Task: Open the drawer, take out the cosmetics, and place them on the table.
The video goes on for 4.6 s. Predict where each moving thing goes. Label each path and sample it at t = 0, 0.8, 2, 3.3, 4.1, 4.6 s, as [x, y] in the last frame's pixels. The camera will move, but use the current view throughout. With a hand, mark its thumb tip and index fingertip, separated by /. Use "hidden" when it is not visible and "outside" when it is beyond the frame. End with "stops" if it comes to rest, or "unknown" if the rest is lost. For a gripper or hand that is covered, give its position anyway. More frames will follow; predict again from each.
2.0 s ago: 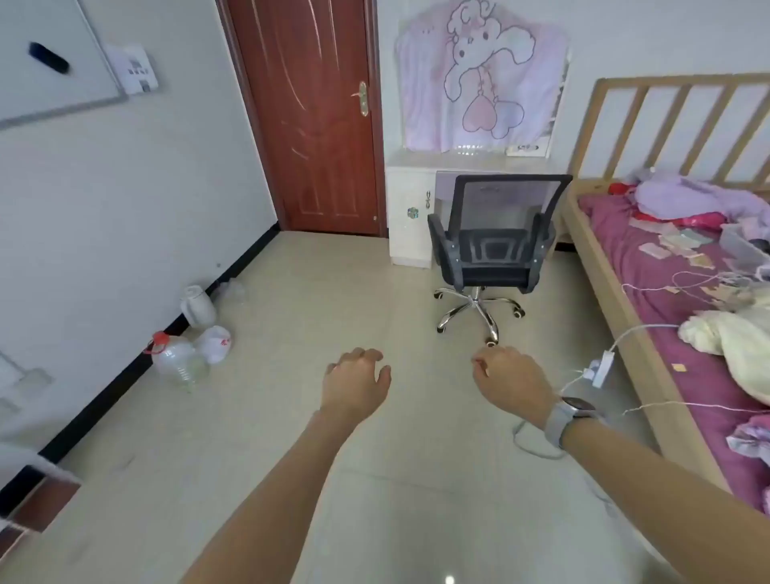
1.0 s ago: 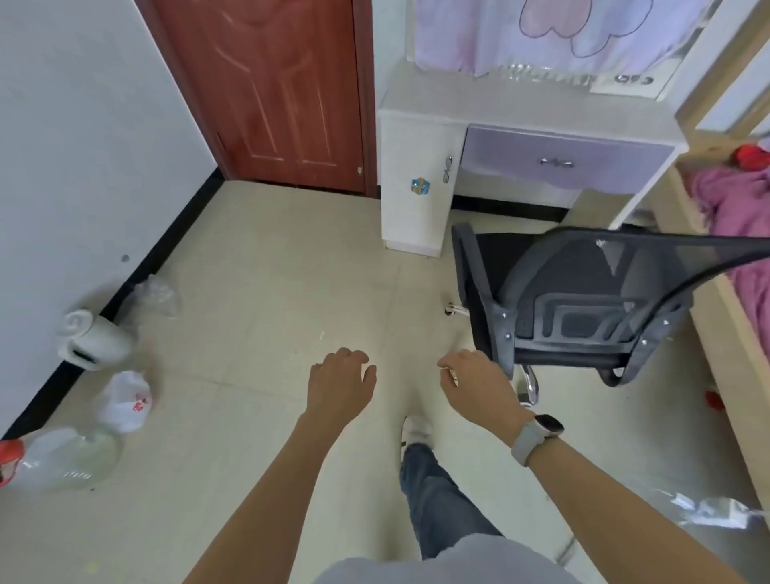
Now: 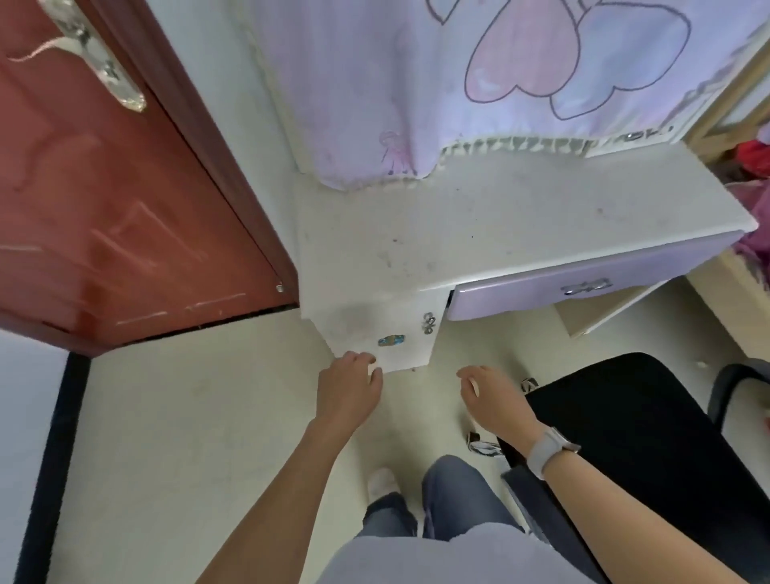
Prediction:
lilac-fronted drawer: [586, 284] [626, 271] [624, 272] [608, 299] [597, 304] [597, 304]
slim pink patterned tube: hidden hidden hidden [535, 306] [534, 311] [544, 321]
white tube with black ends: hidden hidden hidden [558, 310] [546, 316] [573, 300]
left hand: [375, 365]/[372, 355] [537, 254]/[542, 245] [541, 302]/[550, 293] [544, 346]/[544, 336] [528, 325]/[523, 316] [531, 322]/[528, 326]
right hand: [466, 378]/[458, 372] [583, 297]/[577, 296] [605, 309]/[614, 294] [592, 338]/[591, 333] [555, 318]/[547, 309] [569, 305]/[565, 300]

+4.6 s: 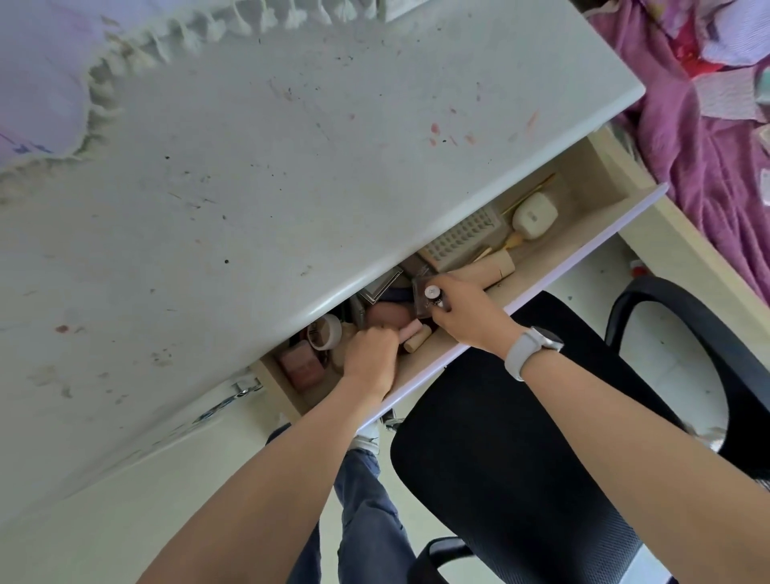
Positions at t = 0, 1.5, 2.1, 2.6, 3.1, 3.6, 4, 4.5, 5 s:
slim pink patterned tube: [407, 331] [96, 172] stops
long black makeup pencil: hidden [159, 255] [146, 233] stops
white tube with black ends: [436, 295] [110, 149] stops
small round white pot: [324, 331] [324, 331] [324, 331] [324, 331] [330, 344] [337, 359] [50, 295] outside outside
clear square brown eyeshadow palette: [425, 293] hidden hidden [427, 294] [423, 311] [381, 316] [158, 239] [35, 221] [34, 221]
left hand: [389, 338]/[389, 340] [106, 187]/[100, 182] [125, 205]/[106, 182] [351, 363]/[358, 345] [324, 362]/[334, 316] [345, 378]/[338, 330] [74, 295]/[27, 268] [9, 274]/outside [196, 355]/[218, 334]
right hand: [432, 304]/[426, 292] [160, 168]/[135, 129] [207, 188]/[179, 159] [427, 316]/[420, 305] [437, 306]/[429, 286] [379, 299]/[371, 291] [154, 232]/[150, 206] [52, 215]/[59, 196] [299, 351]/[283, 339]

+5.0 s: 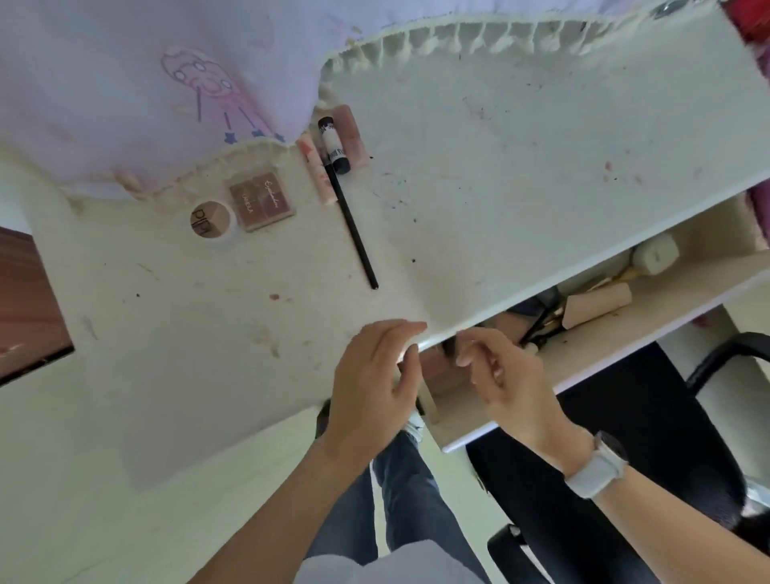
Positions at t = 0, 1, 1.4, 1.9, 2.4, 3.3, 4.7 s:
beige foundation bottle with black cap: hidden [471, 345] [473, 343] [485, 354] [405, 327] [235, 294] [231, 292]
rounded pink compact: [509, 328] [500, 336] [508, 337] [535, 345] [484, 313] [288, 268] [288, 269]
left hand: [417, 346]/[425, 329] [471, 343]/[455, 334] [477, 353]/[458, 340] [485, 372]/[474, 349] [416, 347]/[391, 310] [229, 295]/[218, 289] [457, 371]/[460, 364]
right hand: [475, 353]/[461, 339] [520, 340]/[521, 312] [521, 337]/[518, 320] [544, 343]/[535, 319] [500, 303]/[500, 284] [296, 271]/[320, 250] [505, 351]/[497, 332]

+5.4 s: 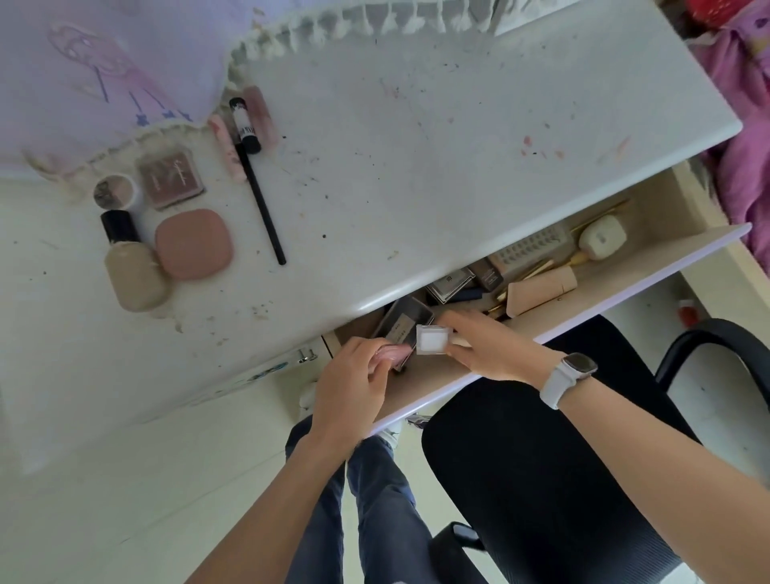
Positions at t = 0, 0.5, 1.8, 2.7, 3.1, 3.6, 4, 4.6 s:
pink square blush case: [391, 355] [258, 303] [101, 287] [78, 258] [43, 226] [36, 220] [33, 216] [27, 212]
small clear case of white powder: [433, 340] [398, 178] [274, 165] [154, 171] [99, 173] [75, 199] stops
small beige concealer tube with black cap: [460, 341] [397, 238] [290, 230] [211, 163] stops
black eyeliner pencil with pink band: hidden [350, 275] [294, 248] [299, 194] stops
left hand: [383, 360]/[391, 343] [249, 294]/[237, 273] [97, 285]/[70, 267] [60, 256]/[45, 240] [24, 234]/[12, 220] [44, 238]/[15, 212] [42, 234]/[9, 210] [127, 271]/[111, 236]
right hand: [444, 343]/[435, 330] [394, 202]/[388, 203] [264, 187]/[275, 178] [219, 128]/[220, 131] [105, 158]/[97, 146] [68, 163]/[66, 170] [57, 189]/[54, 182] [216, 224]/[204, 211]

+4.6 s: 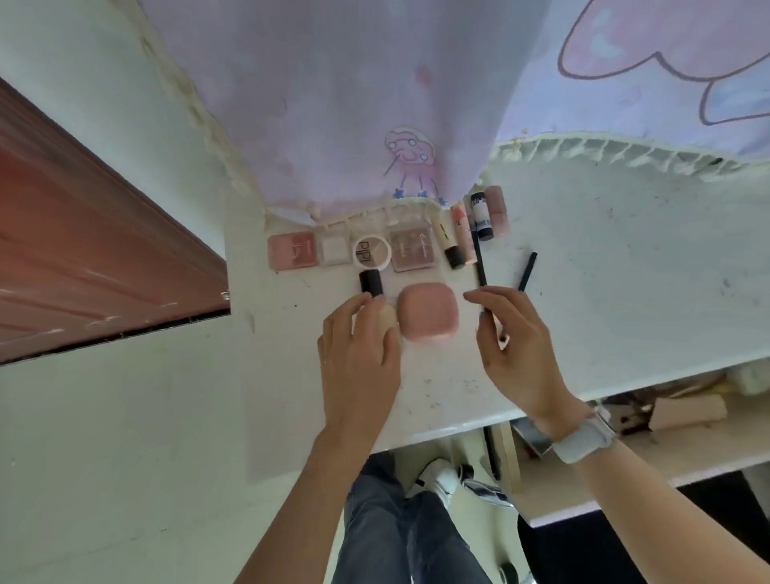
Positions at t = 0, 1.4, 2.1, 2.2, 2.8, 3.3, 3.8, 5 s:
dark grey rectangular palette: [532, 436] [574, 440] [394, 364] [332, 353] [292, 327] [296, 325] [288, 330] [288, 330]
peach squeeze tube: [687, 411] [661, 425] [502, 347] [423, 333] [331, 322] [337, 316] [333, 325] [333, 325]
bunch of makeup pencils and brush: hidden [544, 422] [544, 422] [544, 422] [544, 422] [544, 422] [544, 422] [554, 406]
left hand: [396, 333]/[388, 300] [563, 443]/[567, 423] [384, 369]/[385, 350] [316, 358]/[306, 337] [284, 334]/[258, 316] [298, 339]/[266, 316] [533, 444]/[536, 419] [549, 417]/[534, 402]
right hand: [489, 315]/[472, 298] [658, 419]/[650, 410] [519, 325]/[517, 333] [428, 308]/[430, 293] [345, 304]/[337, 285] [357, 344]/[345, 333] [601, 458]/[584, 434] [605, 413]/[626, 391]

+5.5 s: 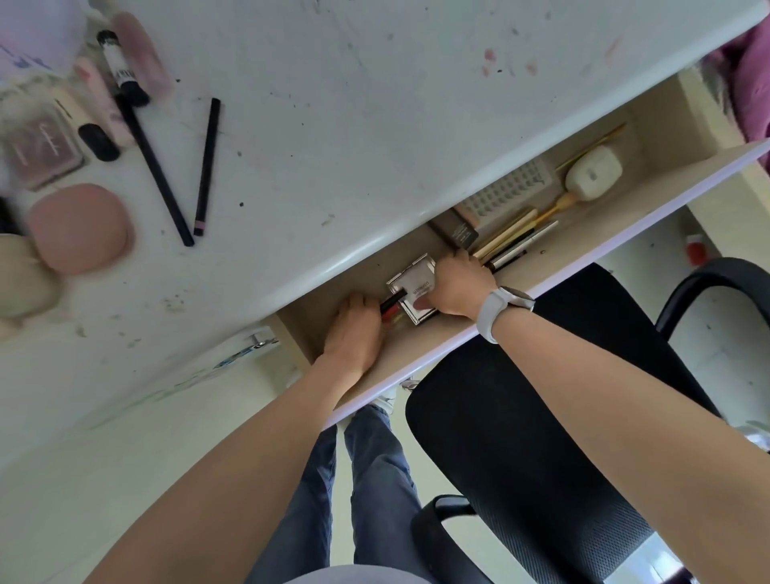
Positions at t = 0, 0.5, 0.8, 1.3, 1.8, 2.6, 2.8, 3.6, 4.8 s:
silver-edged square compact: [416, 288] [419, 290] [419, 287] [422, 202] [326, 34] [316, 24] [305, 5] stops
bunch of makeup pencils and brush: [389, 308] [385, 325] [388, 334] [322, 275] [219, 60] [240, 12] [240, 14] [241, 37] [247, 38]
dark navy cosmetic tube: [437, 291] [437, 291] [437, 291] [437, 291] [437, 291] [437, 291] [437, 291] [437, 291] [455, 283]
left hand: [388, 317]/[368, 310] [372, 334]/[366, 331] [372, 342]/[380, 327] [341, 266]/[350, 268] [238, 69]/[237, 59] [228, 42]/[243, 39] [222, 50]/[243, 53] [228, 67]/[229, 31] [448, 291]/[453, 270]
right hand: [412, 305]/[441, 265] [423, 293]/[443, 280] [428, 288]/[429, 262] [439, 189]/[436, 166] [339, 0]/outside [326, 4]/outside [296, 27]/outside [254, 36]/[235, 6] [532, 245]/[508, 221]

